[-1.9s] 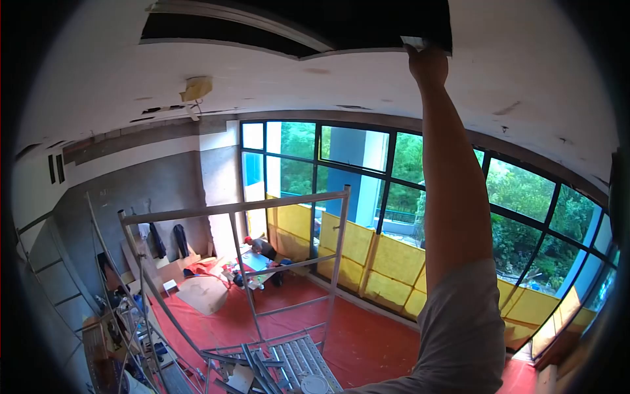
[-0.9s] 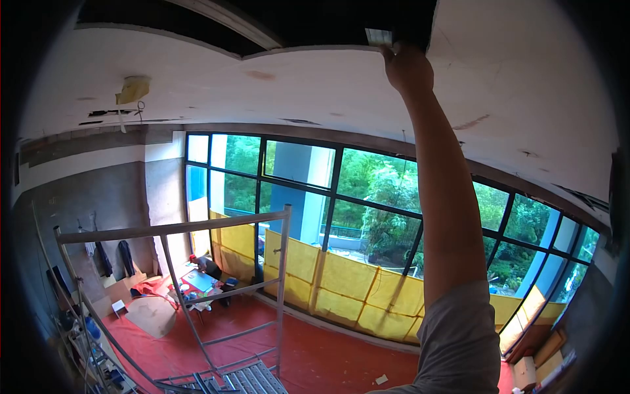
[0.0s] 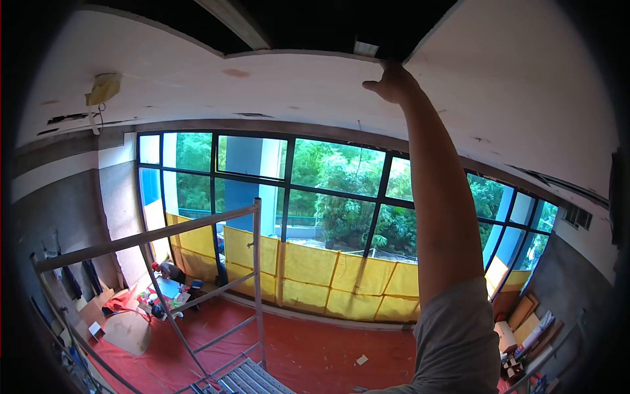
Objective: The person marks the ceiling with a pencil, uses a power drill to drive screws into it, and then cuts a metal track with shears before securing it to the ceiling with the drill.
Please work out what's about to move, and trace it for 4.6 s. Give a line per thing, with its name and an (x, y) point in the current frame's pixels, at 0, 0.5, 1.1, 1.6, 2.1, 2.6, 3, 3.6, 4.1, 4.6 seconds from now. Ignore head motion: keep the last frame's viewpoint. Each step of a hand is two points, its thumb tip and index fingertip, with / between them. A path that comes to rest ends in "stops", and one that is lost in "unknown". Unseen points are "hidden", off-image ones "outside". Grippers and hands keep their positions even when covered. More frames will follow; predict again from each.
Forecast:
right hand: (365, 84)/(382, 62) (373, 85)/(378, 80) (317, 297)/(321, 295) (300, 364)/(302, 365) (304, 379)/(304, 379) (307, 378)/(313, 377) (284, 388)/(289, 387) outside outside outside

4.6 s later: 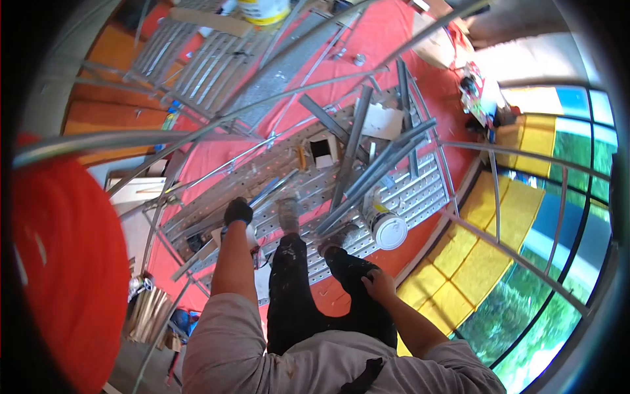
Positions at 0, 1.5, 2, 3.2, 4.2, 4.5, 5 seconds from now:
long metal track with attached cross piece: (374, 179) (377, 187) (382, 190) (474, 222) (483, 217) (486, 205) (484, 175)
left hand: (245, 207)/(245, 206) (341, 231)/(340, 227) (354, 222)/(345, 224) (391, 287)/(393, 278) (391, 320)/(397, 298) (453, 318)/(476, 290) (511, 285)/(508, 266)
right hand: (363, 279)/(370, 276) (373, 284)/(378, 284) (373, 285)/(375, 287) (473, 254)/(453, 249) (476, 265)/(481, 233) (480, 281)/(491, 236) (492, 282)/(500, 248)

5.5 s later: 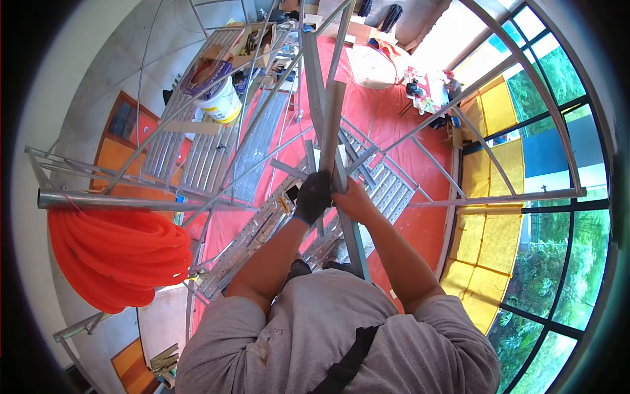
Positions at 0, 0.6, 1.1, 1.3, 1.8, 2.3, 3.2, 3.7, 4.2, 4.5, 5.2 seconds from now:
long metal track with attached cross piece: (330, 153) (340, 157) (342, 153) (335, 166) (333, 175) (328, 180) (358, 182) (361, 187) (360, 183) (358, 181) (374, 172)
left hand: (330, 177)/(328, 181) (337, 177)/(333, 186) (342, 175)/(343, 167) (338, 174)/(346, 170) (320, 171)/(342, 177) (316, 179)/(333, 183) (354, 203)/(349, 198) (359, 205)/(354, 206) (356, 194)/(349, 201) (358, 193)/(348, 198) (261, 275)/(253, 275)
right hand: (333, 195)/(339, 180) (340, 197)/(343, 181) (357, 202)/(371, 169) (362, 204)/(371, 175) (356, 212)/(364, 185) (351, 222)/(358, 195) (375, 201)/(360, 210) (378, 204)/(360, 213) (360, 212)/(360, 217) (360, 209)/(358, 212) (378, 192)/(376, 195)

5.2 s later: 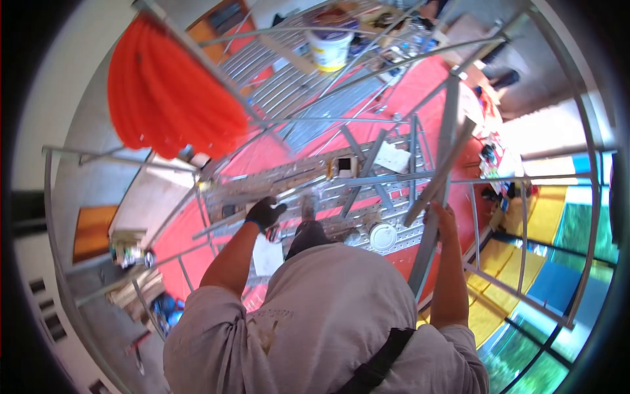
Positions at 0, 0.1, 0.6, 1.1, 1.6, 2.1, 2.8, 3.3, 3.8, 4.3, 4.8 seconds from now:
long metal track with attached cross piece: (441, 182) (440, 178) (446, 172) (409, 182) (327, 185) (280, 197) (269, 193) (261, 200) (254, 225) (248, 232) (245, 236)
left hand: (284, 208)/(274, 204) (258, 227)/(249, 231) (255, 273)/(252, 283) (249, 252)/(246, 260) (229, 268)/(230, 276) (253, 310)/(259, 318) (283, 314)/(287, 319) (270, 314)/(273, 317) (293, 327)/(297, 328) (307, 332)/(310, 333) (317, 323)/(323, 325)
right hand: (435, 201)/(430, 203) (435, 198)/(430, 202) (442, 178)/(438, 182) (419, 217)/(421, 218) (360, 206)/(366, 199) (332, 191)/(330, 179) (321, 180)/(317, 170) (305, 187)/(296, 177) (301, 210)/(291, 196) (296, 219)/(283, 204) (287, 214)/(272, 203)

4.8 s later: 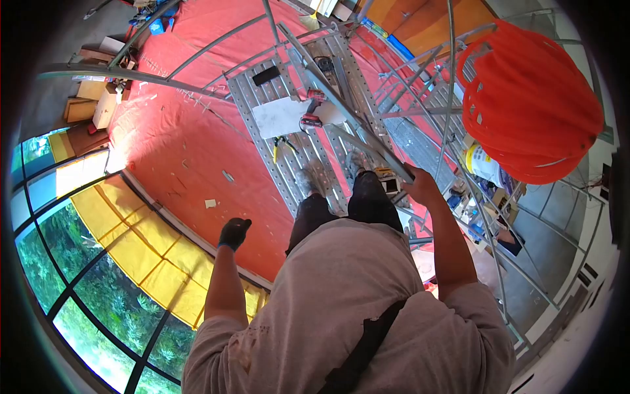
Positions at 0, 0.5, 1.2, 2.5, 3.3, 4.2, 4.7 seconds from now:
long metal track with attached cross piece: (359, 126) (341, 135) (315, 121) (304, 106) (320, 109) (327, 114) (327, 114)
yellow-handled metal shears: (281, 145) (281, 145) (281, 145) (282, 142) (277, 140) (291, 138) (301, 136)
left hand: (248, 221)/(245, 226) (261, 214)/(255, 214) (301, 241)/(297, 245) (294, 146)/(271, 145) (287, 148)/(276, 146) (288, 159)/(284, 160) (303, 161)/(299, 145)
right hand: (403, 186)/(407, 164) (390, 188)/(393, 167) (365, 143)/(360, 127) (320, 119)/(318, 117) (325, 119)/(324, 118) (334, 127)/(333, 123) (342, 132)/(342, 125)

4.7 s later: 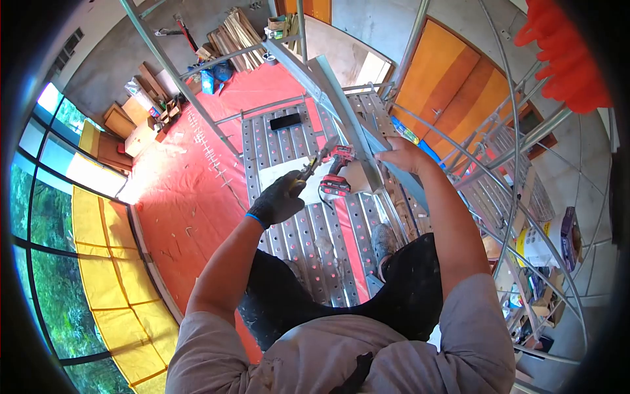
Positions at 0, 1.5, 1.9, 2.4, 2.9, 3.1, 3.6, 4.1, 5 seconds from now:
long metal track with attached cross piece: (354, 123) (348, 131) (350, 131) (350, 133) (349, 134) (350, 132) (355, 134) (354, 134) (349, 135)
yellow-handled metal shears: (309, 170) (319, 184) (321, 183) (319, 184) (318, 185) (318, 184) (311, 186) (312, 188) (318, 184)
left hand: (301, 201)/(300, 173) (314, 213)/(311, 193) (311, 206)/(311, 193) (312, 209)/(311, 192) (312, 206)/(311, 199) (313, 206)/(311, 196) (310, 214)/(306, 201) stops
right hand: (377, 156)/(377, 151) (373, 163)/(374, 149) (375, 161)/(375, 152) (376, 166)/(376, 156) (375, 168)/(375, 156) (378, 167)/(377, 155) (385, 168)/(387, 154) (385, 167)/(386, 154) (380, 170)/(382, 161)

